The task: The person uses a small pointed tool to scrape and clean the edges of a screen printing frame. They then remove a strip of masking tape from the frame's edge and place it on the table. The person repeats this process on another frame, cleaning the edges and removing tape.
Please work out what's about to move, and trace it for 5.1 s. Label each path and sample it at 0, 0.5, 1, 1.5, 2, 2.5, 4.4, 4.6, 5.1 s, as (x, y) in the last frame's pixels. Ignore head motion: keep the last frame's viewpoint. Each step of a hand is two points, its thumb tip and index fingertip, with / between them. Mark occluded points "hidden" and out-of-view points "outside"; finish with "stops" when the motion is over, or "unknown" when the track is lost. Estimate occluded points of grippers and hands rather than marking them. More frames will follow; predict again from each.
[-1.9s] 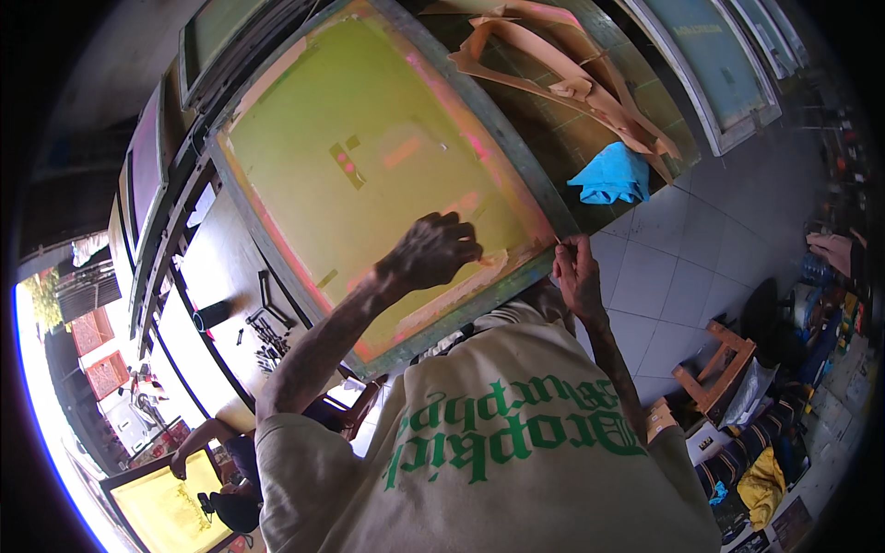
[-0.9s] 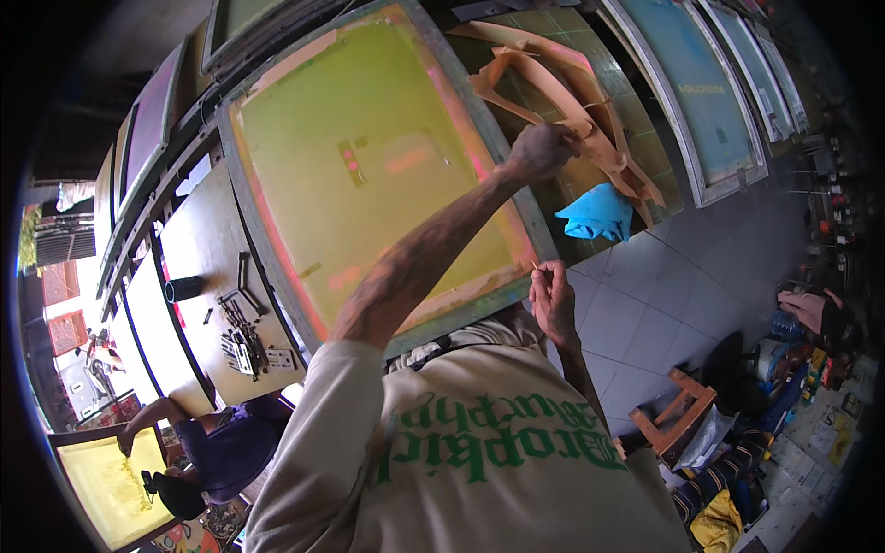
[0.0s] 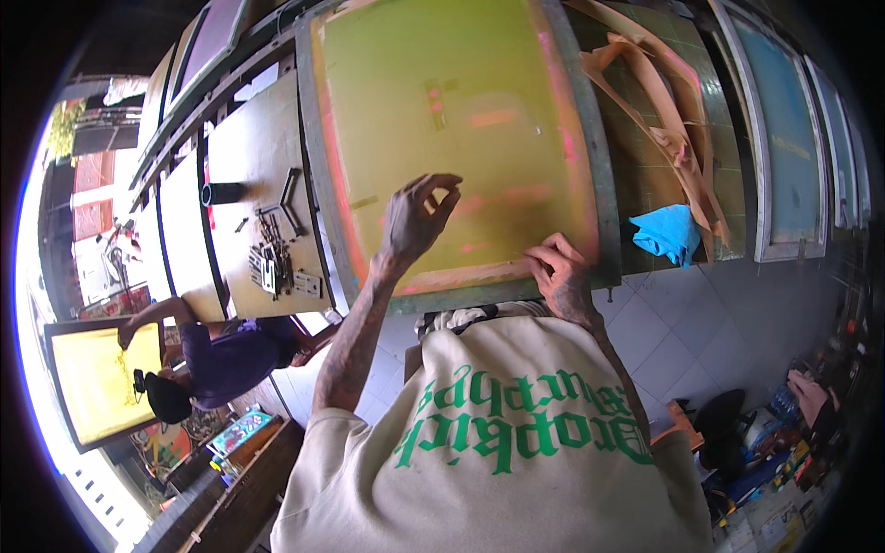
small pointed wooden stick: (527, 254) (536, 227) (536, 218) (534, 221) (533, 226) (535, 219) (549, 208) (550, 199) (530, 227)
left hand: (457, 196)/(456, 183) (427, 258)/(425, 247) unknown
right hand: (530, 261)/(531, 254) (542, 240)/(545, 241) (533, 228)/(539, 233) (533, 229)/(536, 235) (531, 235)/(535, 238) (531, 228)/(535, 235) (549, 219)/(553, 219) (547, 217)/(548, 206) (535, 238)/(537, 229)

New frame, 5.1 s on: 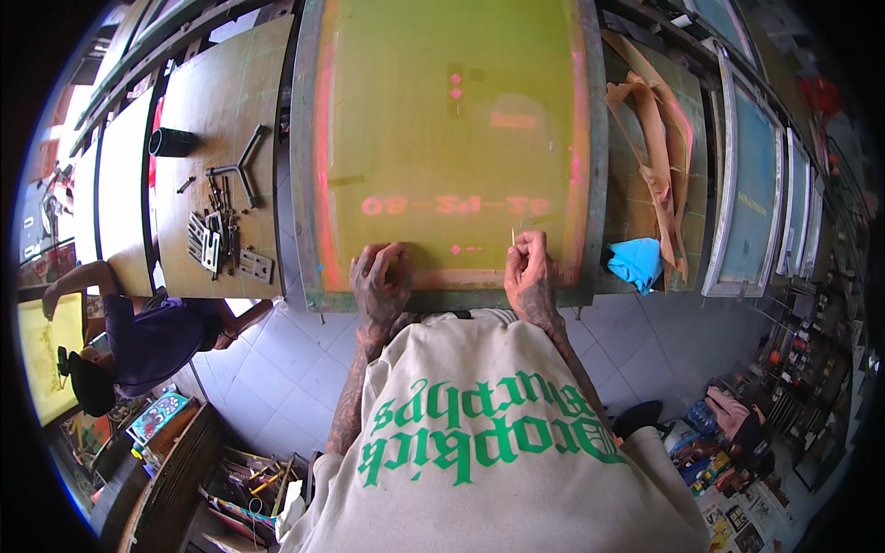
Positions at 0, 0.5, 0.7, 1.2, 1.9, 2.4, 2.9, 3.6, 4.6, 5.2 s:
small pointed wooden stick: (513, 236) (535, 225) (549, 218) (547, 212) (543, 222) (712, 239) hidden hidden hidden hidden
right hand: (516, 249)/(520, 240) (527, 239)/(527, 235) (526, 232)/(534, 229) (523, 227)/(533, 225) (544, 224)/(551, 226) (714, 241)/(717, 240) (660, 245)/(663, 244) (649, 252)/(653, 251) (647, 247)/(650, 247) (652, 248)/(656, 251)

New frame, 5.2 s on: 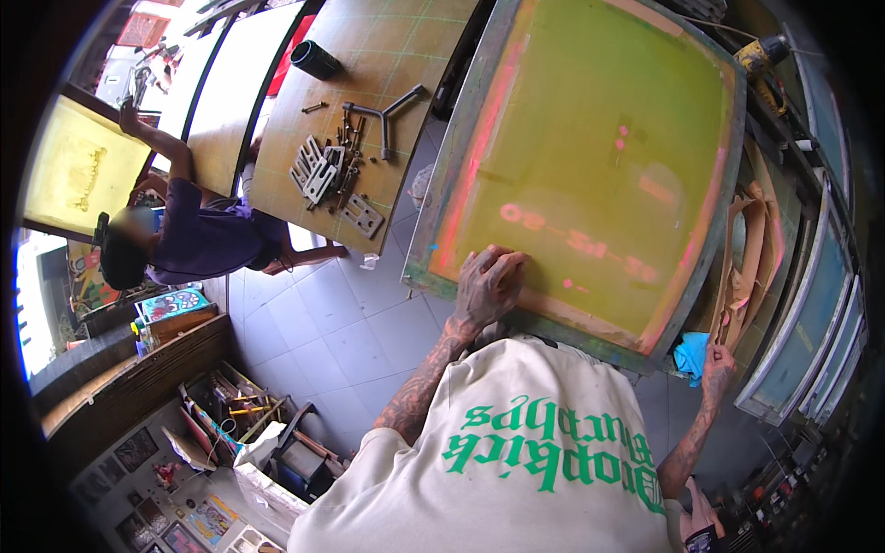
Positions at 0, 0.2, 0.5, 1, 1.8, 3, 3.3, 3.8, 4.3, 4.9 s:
left hand: (519, 271)/(524, 260) (519, 270)/(524, 260) (521, 265)/(523, 238) (522, 235)/(506, 188) (510, 201)/(477, 159) (512, 200)/(467, 159) stops
right hand: (712, 346)/(713, 349) (710, 342)/(712, 344) (718, 340)/(717, 343) (723, 333)/(725, 330) (520, 201)/(527, 202) (516, 202)/(529, 209) (517, 203)/(529, 211) (520, 200)/(529, 208) (518, 198)/(525, 205) (519, 194)/(527, 199)

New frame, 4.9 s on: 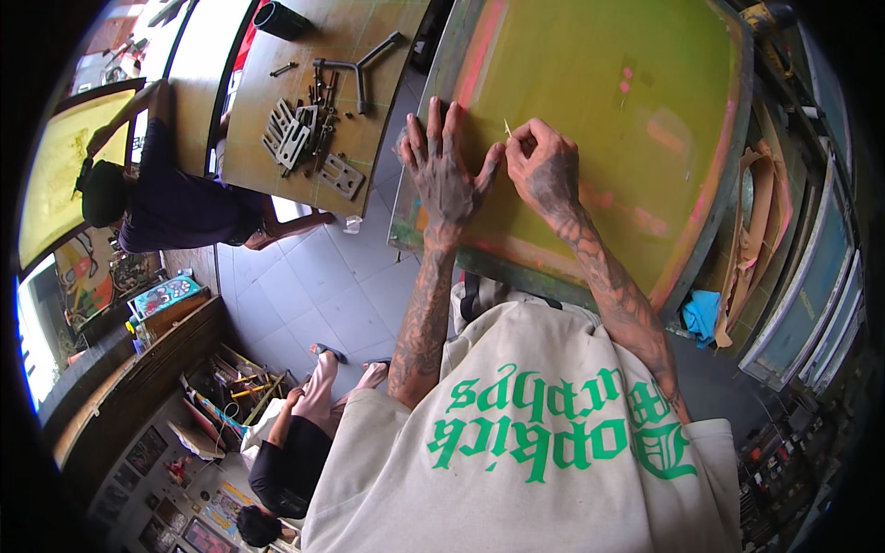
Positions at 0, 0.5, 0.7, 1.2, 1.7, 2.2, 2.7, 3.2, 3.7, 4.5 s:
small pointed wooden stick: (507, 127) (503, 134) (517, 138) (671, 232) (673, 269) (674, 265) (688, 246) (718, 244) hidden hidden
small strip of clear tape: hidden (495, 131) (501, 128) (497, 128) (474, 122) (506, 131) (549, 147) (657, 252) (732, 278) (733, 288)
left hand: (499, 149)/(456, 107) (500, 149)/(471, 116) (507, 142)/(485, 120) (497, 130)/(488, 127) (480, 127)/(470, 122) (319, 108)/(310, 111) (530, 154)/(539, 157) (636, 254)/(641, 274) (618, 246)/(621, 259) (577, 209)/(589, 214)
right hand: (512, 141)/(522, 146) (510, 145)/(519, 149) (525, 151)/(533, 155) (667, 244)/(669, 245) (668, 278)/(668, 277) (666, 273)/(667, 273) (674, 263)/(673, 252) (686, 275)/(694, 261) (731, 286)/(729, 289) (728, 289)/(735, 289)

